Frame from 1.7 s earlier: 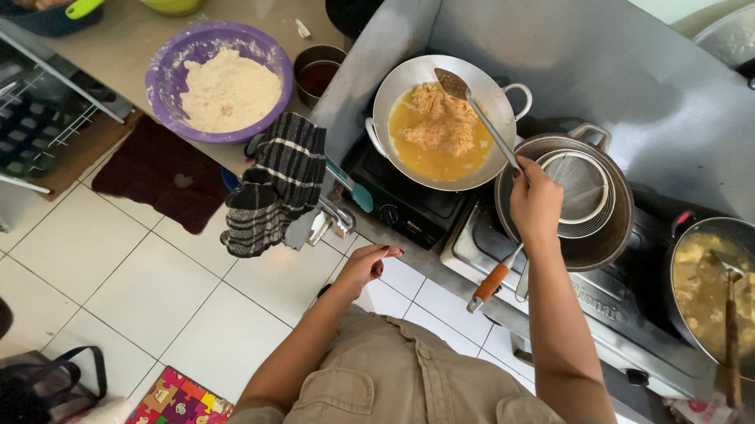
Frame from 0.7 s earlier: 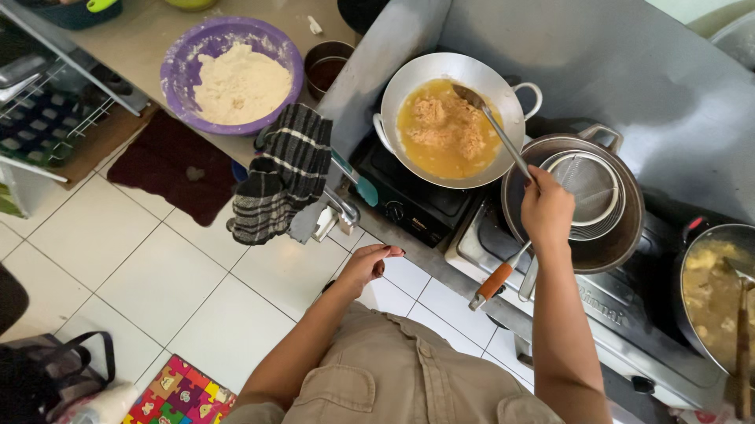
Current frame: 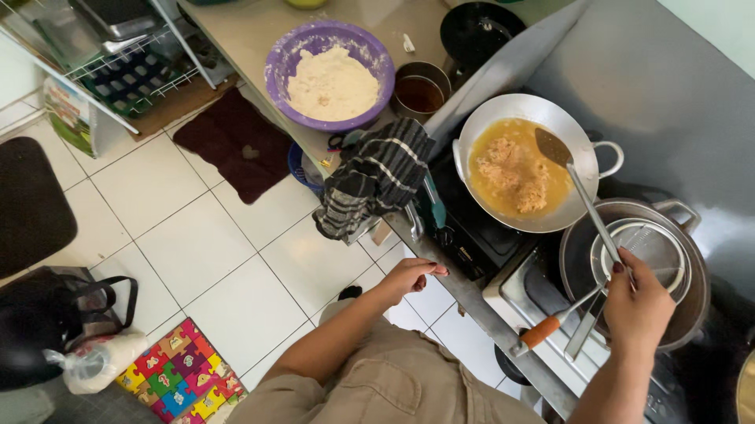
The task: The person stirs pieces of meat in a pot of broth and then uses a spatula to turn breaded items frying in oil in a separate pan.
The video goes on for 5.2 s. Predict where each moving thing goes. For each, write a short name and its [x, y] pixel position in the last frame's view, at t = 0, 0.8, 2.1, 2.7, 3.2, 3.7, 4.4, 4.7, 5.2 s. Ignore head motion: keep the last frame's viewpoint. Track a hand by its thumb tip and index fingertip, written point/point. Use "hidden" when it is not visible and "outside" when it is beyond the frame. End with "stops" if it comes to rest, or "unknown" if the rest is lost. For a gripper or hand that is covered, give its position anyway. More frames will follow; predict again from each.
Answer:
long metal spatula: [586, 203] [563, 200] [614, 225] [591, 226] [572, 215] [579, 199] [548, 180] [553, 185] [567, 195]
breaded chicken piece: [548, 141] [548, 141] [548, 141] [548, 141] [548, 141] [548, 141] [533, 140] [530, 137] [538, 142]
left hand: [433, 266]/[440, 271] [430, 247]/[439, 252] [443, 224]/[431, 200] [442, 223]/[427, 187] [438, 216]/[432, 185] [432, 215]/[432, 194] [420, 216]/[426, 198] [428, 192]/[428, 177] [427, 198]/[431, 178]
right hand: [620, 268]/[622, 255] [590, 266]/[594, 255] [642, 298]/[652, 281] [626, 307]/[630, 293] [604, 281]/[609, 269] [605, 258]/[605, 246] [578, 237]/[576, 217] [586, 243]/[582, 226] [607, 257]/[605, 241]

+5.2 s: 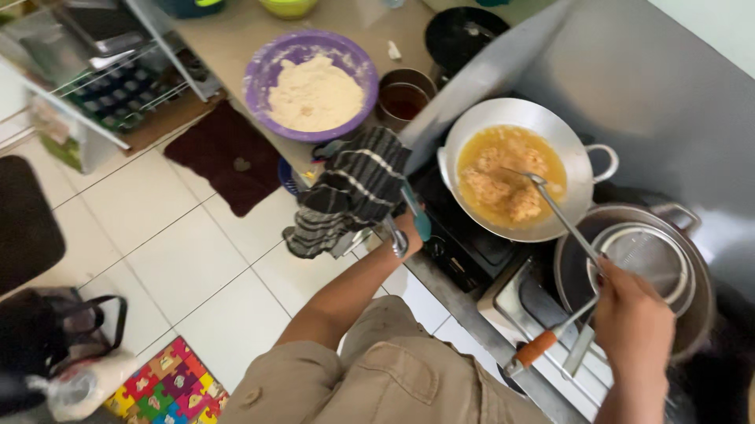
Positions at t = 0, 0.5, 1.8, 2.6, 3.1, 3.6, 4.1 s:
long metal spatula: [559, 216] [568, 199] [630, 255] [635, 256] [607, 220] [577, 219] [616, 216]
breaded chicken piece: [527, 160] [526, 143] [572, 153] [572, 153] [572, 153] [572, 153] hidden
breaded chicken piece: [486, 187] [486, 187] [486, 187] [486, 187] [486, 187] [500, 174] [509, 175]
left hand: [420, 218]/[423, 197] [413, 230]/[417, 201] [422, 244]/[423, 211] [427, 247]/[426, 212] [420, 234]/[425, 203] [419, 230]/[426, 200] [416, 225]/[423, 199]
right hand: [605, 280]/[602, 263] [607, 260]/[605, 240] [688, 329]/[684, 307] [687, 327]/[686, 306] [649, 286]/[650, 266] [620, 287]/[616, 265] [658, 294]/[660, 273]

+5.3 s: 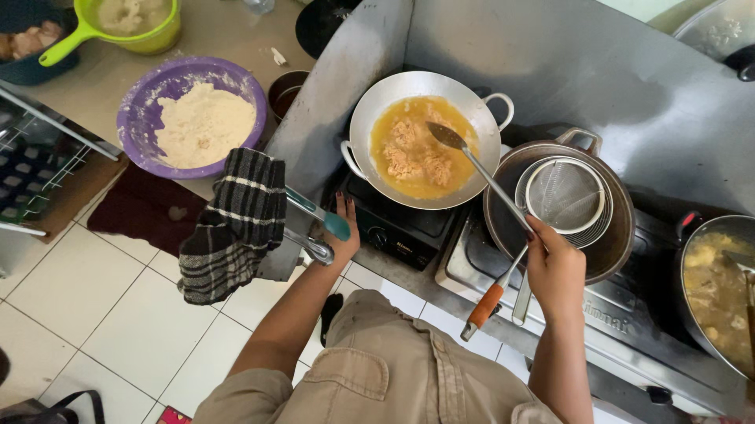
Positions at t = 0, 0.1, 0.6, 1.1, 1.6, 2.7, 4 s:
long metal spatula: [487, 178] [489, 175] [488, 179] [489, 178] [472, 176] [453, 154] [490, 198]
left hand: [350, 221]/[347, 196] [347, 223]/[347, 198] [352, 216]/[345, 194] [348, 213]/[348, 188] [349, 202]/[351, 181] [337, 192]/[338, 173] [397, 232]/[392, 197]
right hand: [533, 235]/[531, 217] [531, 233]/[530, 214] [531, 240]/[532, 222] [533, 260]/[522, 237] [512, 254]/[489, 239] [473, 222]/[478, 202] [481, 282]/[498, 257]

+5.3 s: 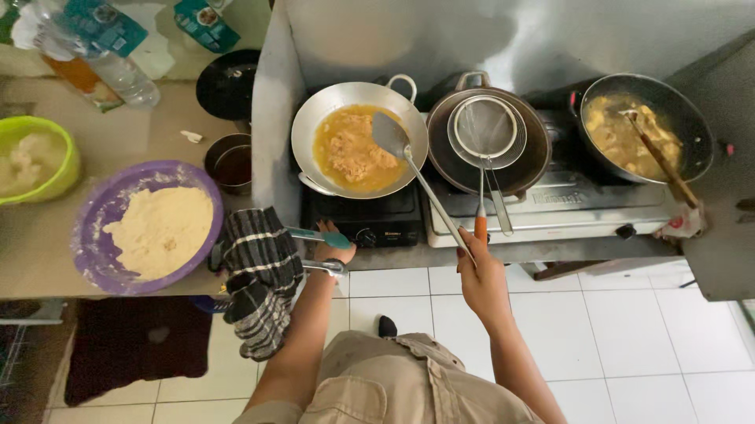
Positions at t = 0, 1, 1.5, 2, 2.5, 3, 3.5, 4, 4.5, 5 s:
long metal spatula: [427, 188] [431, 176] [410, 165] [408, 164] [404, 183] [414, 169] [403, 187] [403, 187] [407, 168] [395, 170]
left hand: [352, 243]/[325, 218] [349, 252]/[334, 212] [352, 251]/[339, 213] [351, 251]/[340, 213] [352, 250]/[341, 213] [351, 251]/[341, 212] [346, 248]/[338, 212] [345, 251]/[336, 213] [346, 252]/[337, 214] [362, 251]/[346, 224]
right hand: [462, 255]/[460, 230] [472, 218]/[466, 198] [446, 196]/[442, 182] [454, 205]/[449, 187] [452, 222]/[444, 203] [462, 219]/[456, 198] [449, 227]/[441, 210] [455, 229]/[449, 212] [450, 216]/[445, 197] [439, 202]/[433, 189]

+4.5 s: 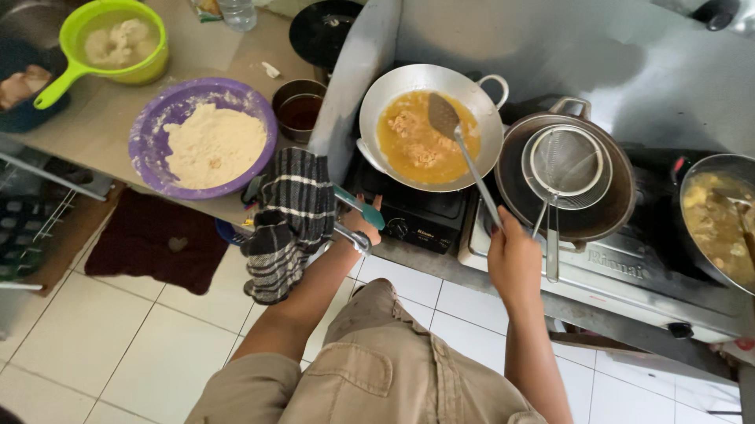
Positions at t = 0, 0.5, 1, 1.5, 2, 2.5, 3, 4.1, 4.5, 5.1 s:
long metal spatula: [470, 164] [457, 161] [451, 162] [449, 156] [447, 162] [474, 158] [496, 179] [455, 203] [456, 211] [458, 196]
breaded chicken piece: [426, 154] [426, 154] [426, 154] [426, 154] [426, 154] [426, 154] [426, 154] [414, 159] [409, 160] [404, 148]
left hand: [373, 232]/[377, 192] [390, 236]/[384, 204] [381, 243]/[379, 225] [380, 249]/[375, 238] [376, 252]/[372, 243] [374, 255]/[369, 247] [380, 255]/[381, 239] [380, 260]/[382, 242] stops
right hand: [498, 228]/[499, 207] [492, 209]/[490, 194] [479, 202]/[481, 197] [482, 200]/[482, 188] [480, 198]/[474, 194] [504, 209]/[506, 193] [526, 227]/[526, 211] [507, 261]/[501, 238] [507, 268]/[499, 244] [511, 264]/[504, 239]

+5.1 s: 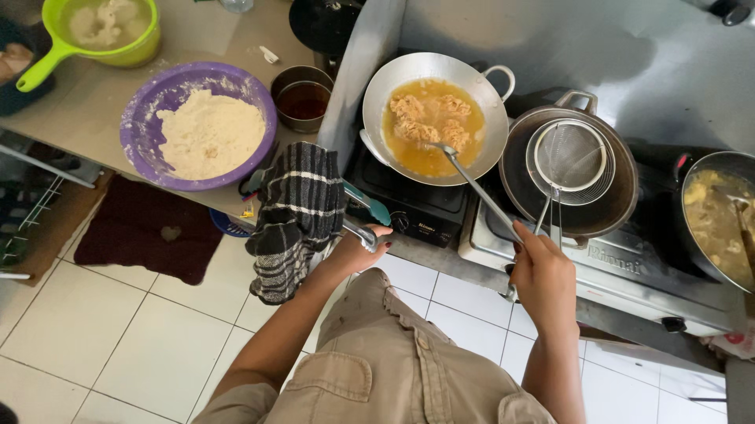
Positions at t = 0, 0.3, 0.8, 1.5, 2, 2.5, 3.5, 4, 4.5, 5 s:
long metal spatula: [470, 180] [483, 163] [474, 167] [465, 165] [467, 150] [462, 174] [452, 178] [458, 179] [464, 182] [468, 192]
breaded chicken piece: [407, 108] [409, 104] [390, 106] stops
breaded chicken piece: [415, 131] [417, 127] [409, 130] [409, 130] [409, 130] [384, 135] [375, 145] [382, 150] [390, 149] [390, 149]
breaded chicken piece: [454, 134] [450, 139] [439, 137] stops
left hand: [386, 246]/[389, 231] [386, 245]/[388, 229] [386, 248]/[388, 232] [386, 251]/[388, 235] [385, 253]/[386, 237] [386, 256]/[387, 241] [389, 260]/[390, 245] [392, 257]/[391, 243] [396, 258]/[397, 244] [396, 260]/[397, 247]
right hand: [522, 249]/[516, 225] [525, 235]/[523, 210] [523, 241]/[520, 213] [514, 234]/[510, 206] [506, 203]/[507, 186] [516, 220]/[510, 206] [510, 220]/[500, 209] [521, 232]/[515, 212] [519, 237]/[514, 217] [533, 251]/[524, 226]

